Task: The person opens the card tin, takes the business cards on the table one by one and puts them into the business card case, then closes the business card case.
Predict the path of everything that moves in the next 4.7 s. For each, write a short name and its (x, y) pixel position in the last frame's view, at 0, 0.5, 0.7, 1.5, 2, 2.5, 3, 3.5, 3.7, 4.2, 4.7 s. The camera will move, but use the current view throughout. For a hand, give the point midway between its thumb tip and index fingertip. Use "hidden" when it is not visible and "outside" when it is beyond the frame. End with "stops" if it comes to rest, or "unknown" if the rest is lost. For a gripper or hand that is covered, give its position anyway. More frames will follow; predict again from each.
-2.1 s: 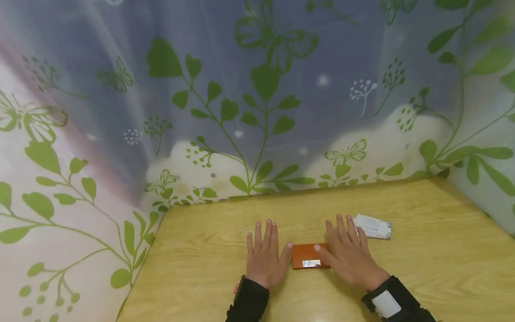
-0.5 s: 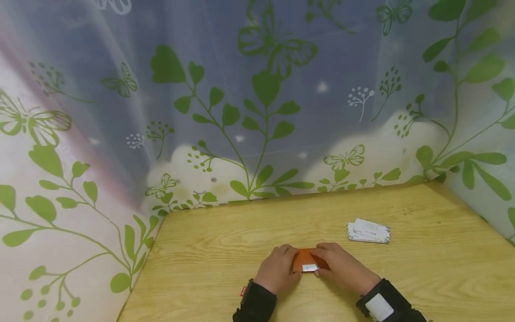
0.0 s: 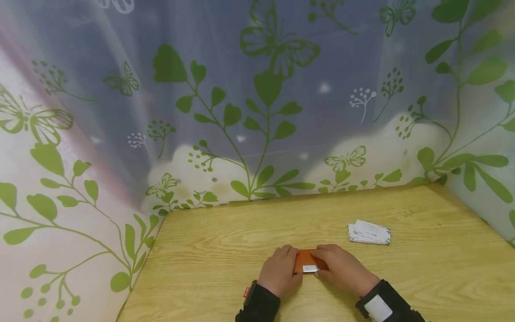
right hand: (311, 259) (310, 259) (310, 258) (309, 253) (308, 245) (308, 241) (308, 239) (307, 239) (307, 237) (308, 236) (310, 232)

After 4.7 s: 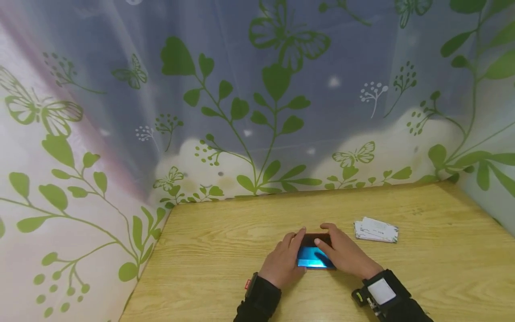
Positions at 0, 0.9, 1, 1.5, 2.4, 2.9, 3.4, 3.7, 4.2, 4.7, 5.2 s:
white business card: (378, 227) (377, 227) (377, 227) (375, 229) (370, 229) (360, 223) (325, 230) (319, 236) (318, 239) (317, 249) (316, 252)
right hand: (316, 228) (357, 225) (359, 226) (366, 230) (373, 224) (364, 219) (332, 224) (326, 228) (325, 235) (321, 241) (320, 244)

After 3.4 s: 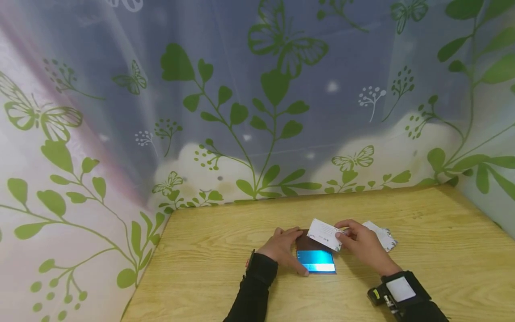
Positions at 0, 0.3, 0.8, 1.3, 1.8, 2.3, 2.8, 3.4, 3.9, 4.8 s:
white business card: (325, 234) (319, 240) (318, 243) (317, 253) (316, 256) stops
right hand: (332, 227) (326, 232) (325, 239) (321, 246) (320, 249) (318, 250) (318, 248) (319, 249) (319, 246) (317, 252)

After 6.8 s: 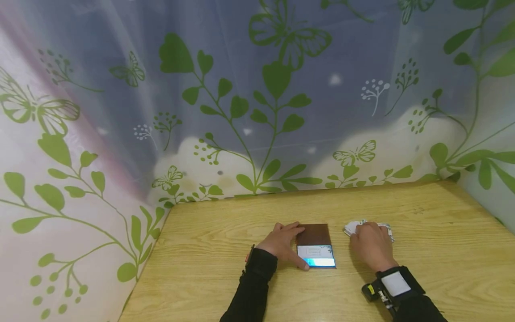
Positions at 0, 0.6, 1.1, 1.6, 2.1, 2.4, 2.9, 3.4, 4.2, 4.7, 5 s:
white business card: (360, 230) (358, 229) (353, 222) (344, 226) (339, 228) (336, 229) (330, 228) (321, 235) (316, 240) (315, 247) (315, 249)
right hand: (351, 236) (355, 227) (352, 218) (347, 216) (343, 217) (339, 218) (334, 221) (323, 230) (321, 235) (319, 240) (319, 241)

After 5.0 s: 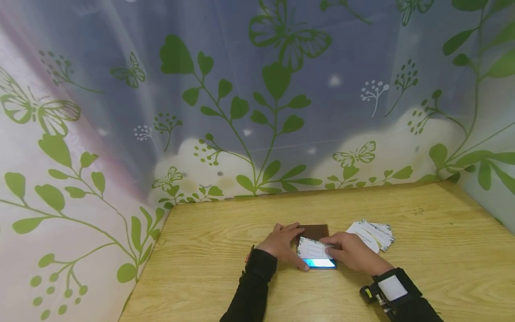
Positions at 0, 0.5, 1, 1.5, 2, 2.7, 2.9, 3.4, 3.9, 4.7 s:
white business card: (363, 236) (363, 236) (363, 236) (363, 236) (363, 236) (363, 236) (363, 236) (363, 236) (363, 236) (351, 235)
right hand: (319, 241) (318, 242) (318, 245) (319, 244) (320, 244) (321, 245) (321, 246) (320, 247) (322, 240) (349, 231)

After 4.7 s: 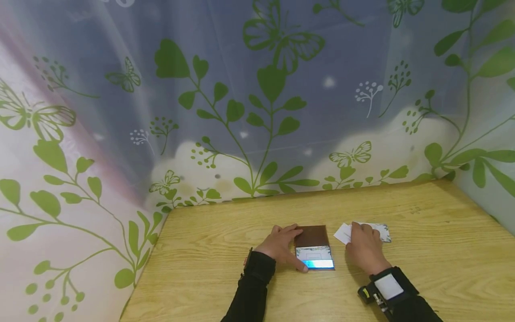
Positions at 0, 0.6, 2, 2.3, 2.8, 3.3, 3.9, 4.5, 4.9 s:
white business card: (348, 235) (349, 234) (337, 229) (332, 229) (328, 229) (322, 233) (319, 240) (316, 245) (316, 249)
right hand: (347, 231) (346, 228) (333, 225) (331, 226) (329, 227) (323, 227) (319, 234) (318, 241) (317, 242)

